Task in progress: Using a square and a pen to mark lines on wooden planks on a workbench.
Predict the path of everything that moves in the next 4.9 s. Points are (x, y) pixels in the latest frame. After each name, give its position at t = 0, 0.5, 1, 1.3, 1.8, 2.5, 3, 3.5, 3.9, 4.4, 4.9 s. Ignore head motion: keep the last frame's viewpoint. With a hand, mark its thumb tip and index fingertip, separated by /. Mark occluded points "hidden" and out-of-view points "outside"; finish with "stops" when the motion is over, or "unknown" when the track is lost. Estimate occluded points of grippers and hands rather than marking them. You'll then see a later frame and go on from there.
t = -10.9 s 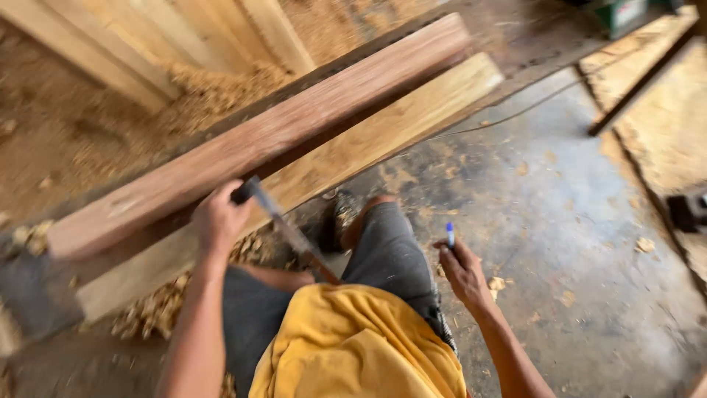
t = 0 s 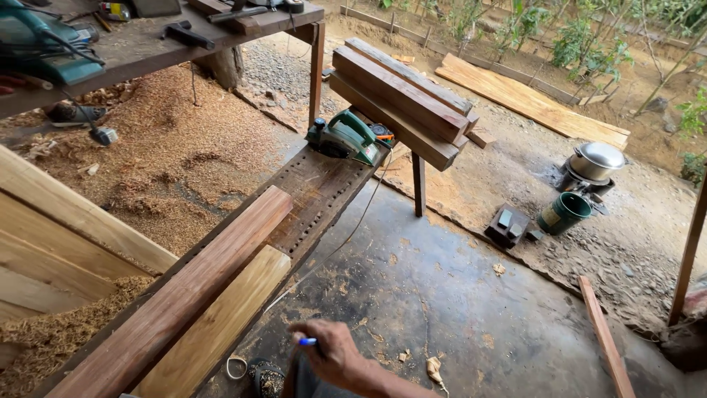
metal try square with black handle: hidden hidden outside outside outside outside (220, 369) (231, 356) (232, 351) stops
blue ballpoint pen: (308, 342) (327, 354) (342, 363) (350, 368) (342, 374) (331, 364) (329, 367) (331, 367) (327, 363) stops

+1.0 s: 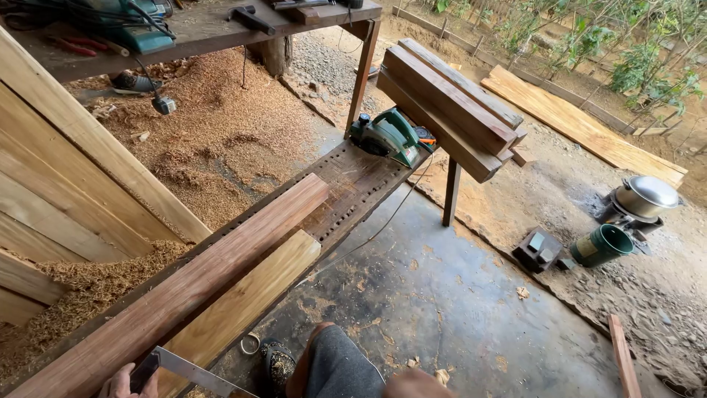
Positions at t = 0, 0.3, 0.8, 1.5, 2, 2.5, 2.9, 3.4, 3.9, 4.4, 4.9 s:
metal try square with black handle: (199, 375) (198, 372) (191, 380) (217, 360) (243, 335) (254, 325) (255, 320) (255, 319) (253, 319) (251, 320) (261, 322)
blue ballpoint pen: (358, 351) (364, 358) (357, 362) (346, 350) (344, 352) (345, 353) (342, 348) (340, 349) (338, 347) (336, 347) (345, 349)
left hand: (151, 364)/(135, 352) (155, 364)/(134, 360) (149, 375)/(126, 369) (166, 353)/(143, 349) (188, 327)/(162, 319) (209, 305)/(201, 289) (210, 299)/(203, 287) (210, 299)/(207, 286) (208, 299)/(204, 285) (206, 299)/(202, 286) (216, 302)/(211, 287)

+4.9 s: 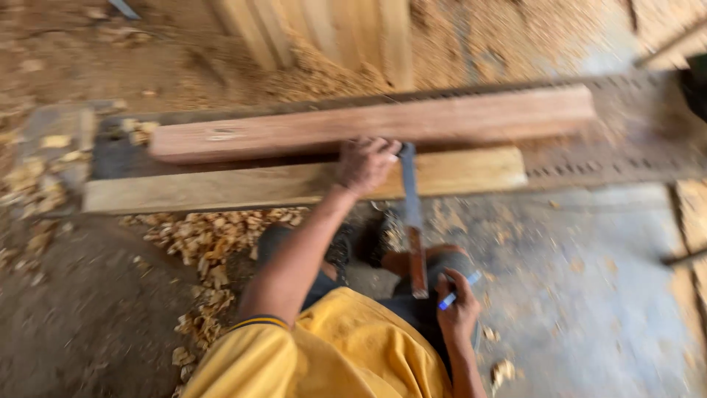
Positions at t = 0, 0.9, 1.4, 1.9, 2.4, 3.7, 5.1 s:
metal try square with black handle: (412, 208) (413, 214) (408, 211) (409, 212) (412, 210) (420, 213) (499, 219)
blue ballpoint pen: (458, 291) (455, 297) (456, 293) (475, 254) (441, 180) (538, 363) (513, 359)
left hand: (391, 161)/(397, 145) (392, 165)/(395, 151) (389, 161)/(395, 147) (390, 161)/(396, 148) (408, 180)/(395, 148) (403, 163)/(408, 149) (487, 167)/(489, 152)
right hand: (441, 278)/(446, 271) (439, 283)/(444, 277) (440, 280)/(445, 274) (469, 230)/(464, 215) (428, 175)/(430, 168) (521, 347)/(519, 340) (501, 347)/(498, 341)

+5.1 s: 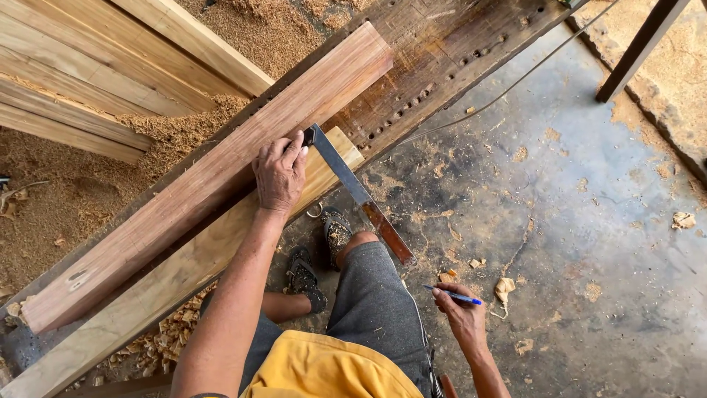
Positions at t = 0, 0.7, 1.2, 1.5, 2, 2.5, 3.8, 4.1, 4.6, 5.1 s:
metal try square with black handle: (355, 187) (354, 186) (357, 190) (357, 190) (359, 187) (360, 186) (362, 184) (363, 183) (363, 182) (341, 201)
blue ballpoint pen: (455, 295) (452, 260) (370, 145) (346, 136) (412, 198) (437, 243) (360, 131) (358, 126) (368, 146) (431, 243)
left hand: (307, 150)/(302, 133) (307, 149)/(301, 133) (309, 152)/(305, 135) (310, 152)/(305, 135) (310, 150)/(306, 133) (311, 148)/(306, 132) (314, 146)/(311, 129) (314, 146)/(310, 129) (313, 144)/(309, 127) (303, 175)/(284, 153)
right hand: (438, 291)/(438, 285) (433, 256)/(433, 249) (354, 145)/(352, 137) (334, 140)/(331, 133) (391, 207)/(391, 207) (411, 247)/(408, 252) (345, 130)/(343, 122) (343, 131)/(337, 126) (357, 152)/(346, 148) (420, 246)/(421, 242)

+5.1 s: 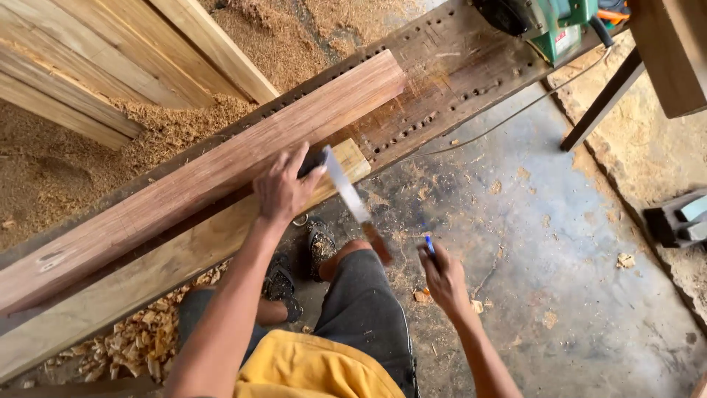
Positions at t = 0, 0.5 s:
metal try square with black handle: (352, 199) (317, 318)
blue ballpoint pen: (431, 250) (388, 330)
left hand: (320, 169)/(303, 146) (254, 308)/(242, 299)
right hand: (421, 251)/(421, 248) (383, 341)/(380, 309)

